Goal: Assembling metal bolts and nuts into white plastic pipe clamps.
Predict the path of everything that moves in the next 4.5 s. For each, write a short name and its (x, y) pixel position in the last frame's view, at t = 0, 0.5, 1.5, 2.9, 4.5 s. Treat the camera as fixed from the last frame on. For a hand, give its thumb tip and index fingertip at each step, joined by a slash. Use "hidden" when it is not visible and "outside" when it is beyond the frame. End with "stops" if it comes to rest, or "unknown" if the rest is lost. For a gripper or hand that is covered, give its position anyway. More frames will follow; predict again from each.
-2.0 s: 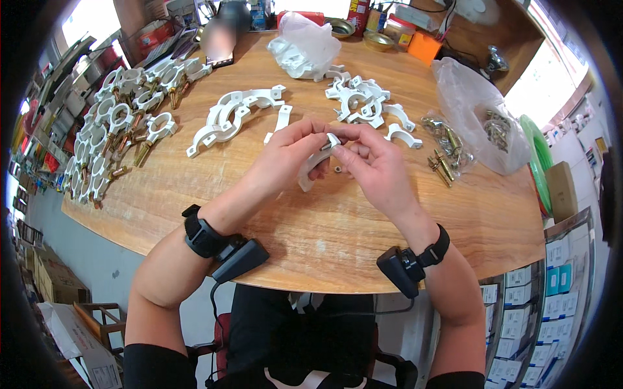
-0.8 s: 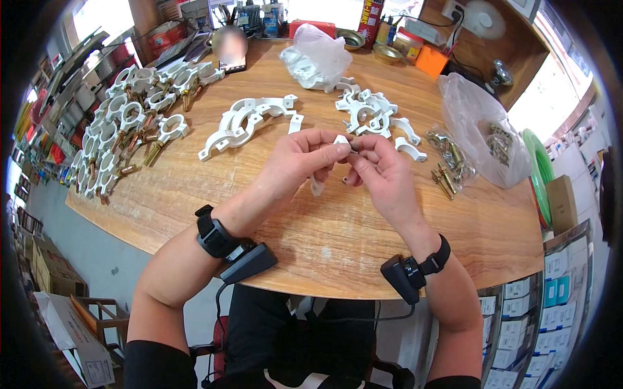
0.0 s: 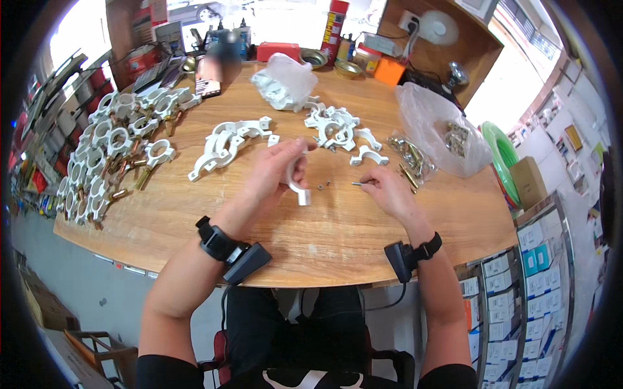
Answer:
white plastic clamp half with threaded boss: (291, 177) (299, 178) (299, 183) (300, 187) (296, 159)
short silver bolt: (357, 184) (355, 170) stops
left hand: (302, 140)/(315, 149) (306, 141)/(321, 152) (315, 147)/(321, 160) (318, 149)/(322, 162) (277, 114)/(288, 126)
right hand: (368, 187)/(367, 181) (466, 223)/(460, 206) outside unknown

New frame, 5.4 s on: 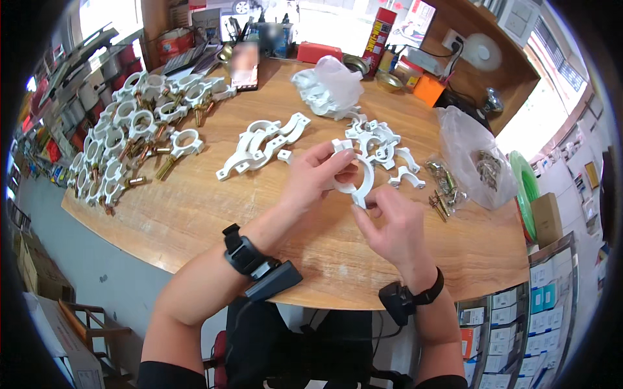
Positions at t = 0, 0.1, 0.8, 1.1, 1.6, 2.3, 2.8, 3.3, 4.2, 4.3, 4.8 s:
white plastic clamp half with threaded boss: (343, 186) (344, 189) (351, 209) (353, 212) (346, 204) (350, 199) (333, 192) (341, 214) (345, 229) (342, 223) (345, 219)
white plastic clamp half: (368, 175) (372, 178) (377, 187) (374, 187) (369, 186) (370, 181) (355, 175) (372, 198) (379, 220) (375, 214) (366, 214)
long silver bolt: hidden hidden hidden hidden hidden hidden hidden hidden hidden (381, 176) (388, 198)
left hand: (346, 151)/(354, 145) (349, 157)/(359, 150) (361, 171)/(373, 163) (359, 177)/(373, 165) (353, 172)/(368, 161) (350, 165)/(362, 157) (332, 145)/(352, 150) (355, 172)/(366, 183) (364, 201)/(379, 202) (360, 194)/(376, 195) (362, 194)/(370, 193)
right hand: (360, 205)/(374, 199) (369, 199)/(379, 191) (375, 203)/(379, 193) (376, 207)/(382, 194) (354, 215)/(355, 200) (356, 209)/(352, 198) (365, 203)/(367, 197) (341, 188)/(334, 186) (366, 175)/(357, 183) (380, 179)/(380, 174) (386, 209)/(396, 197)

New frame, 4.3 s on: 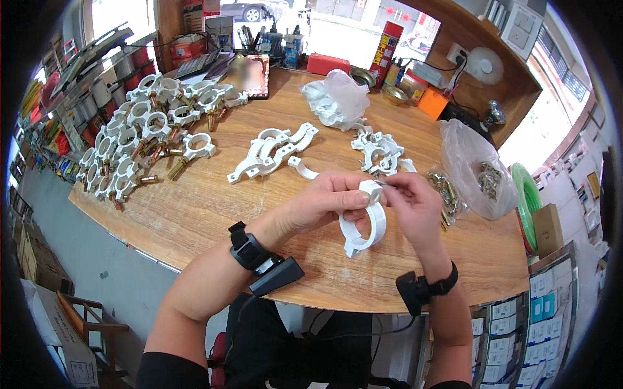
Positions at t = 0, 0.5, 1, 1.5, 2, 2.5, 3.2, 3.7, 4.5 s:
white plastic clamp half with threaded boss: (347, 226) (349, 223) (361, 230) (358, 197) (368, 201) (382, 223) (351, 198) (357, 214) (352, 219)
white plastic clamp half: (378, 219) (375, 219) (384, 230) (378, 191) (383, 194) (369, 226) (343, 204) (341, 212) (339, 214)
long silver bolt: (384, 184) (390, 204) (394, 202) (385, 194) (369, 196) (392, 200) (357, 166) (369, 186) (368, 196)
small silver nut: (362, 212) (362, 212) (362, 212) (362, 212) (362, 212) (362, 212) (362, 212) (371, 206) (385, 195)
left hand: (364, 198)/(379, 201) (365, 200)/(373, 200) (377, 210)/(382, 202) (377, 202)/(378, 188) (380, 208)/(378, 191) (387, 206)/(388, 191) (349, 164)/(357, 171) (362, 181)/(360, 190) (363, 189)/(363, 199)
right hand: (383, 187)/(383, 182) (388, 214)/(398, 203) (393, 209)/(403, 200) (385, 209)/(390, 192) (373, 209)/(386, 195) (397, 200)/(393, 185) (381, 197)/(379, 189) (362, 220)/(365, 216) (384, 202)/(386, 192)

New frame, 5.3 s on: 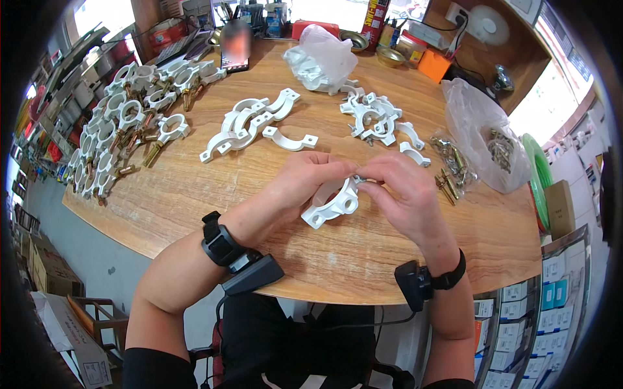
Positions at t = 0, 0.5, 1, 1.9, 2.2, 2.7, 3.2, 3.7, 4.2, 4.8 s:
right hand: (365, 185)/(365, 173) (365, 190)/(371, 177) (363, 192)/(366, 177) (361, 193)/(366, 181) (362, 193)/(368, 179) (363, 191)/(368, 175) (363, 187)/(367, 174) (365, 183)/(368, 172) (439, 241)/(422, 252) unknown

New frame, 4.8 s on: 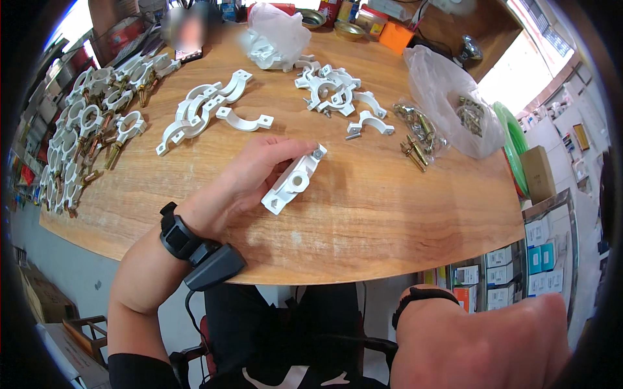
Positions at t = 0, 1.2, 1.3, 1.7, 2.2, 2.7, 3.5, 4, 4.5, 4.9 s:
white plastic clamp half with threaded boss: (296, 181) (292, 167) (295, 172) (289, 155) (307, 145) (310, 148) stops
white plastic clamp half: hidden hidden hidden (272, 158) (288, 142) (290, 146) stops
long silver bolt: (317, 154) (312, 138) (313, 148) (318, 127) (322, 130) (324, 135) stops
small silver nut: (319, 153) (314, 137) (314, 146) (322, 128) (325, 132) (326, 136) stops
left hand: (309, 143)/(313, 157) (301, 128)/(310, 142) (303, 133)/(313, 146) (301, 125)/(318, 128) (319, 169)/(315, 132) (322, 169)/(316, 138) (326, 168)/(317, 139) stops

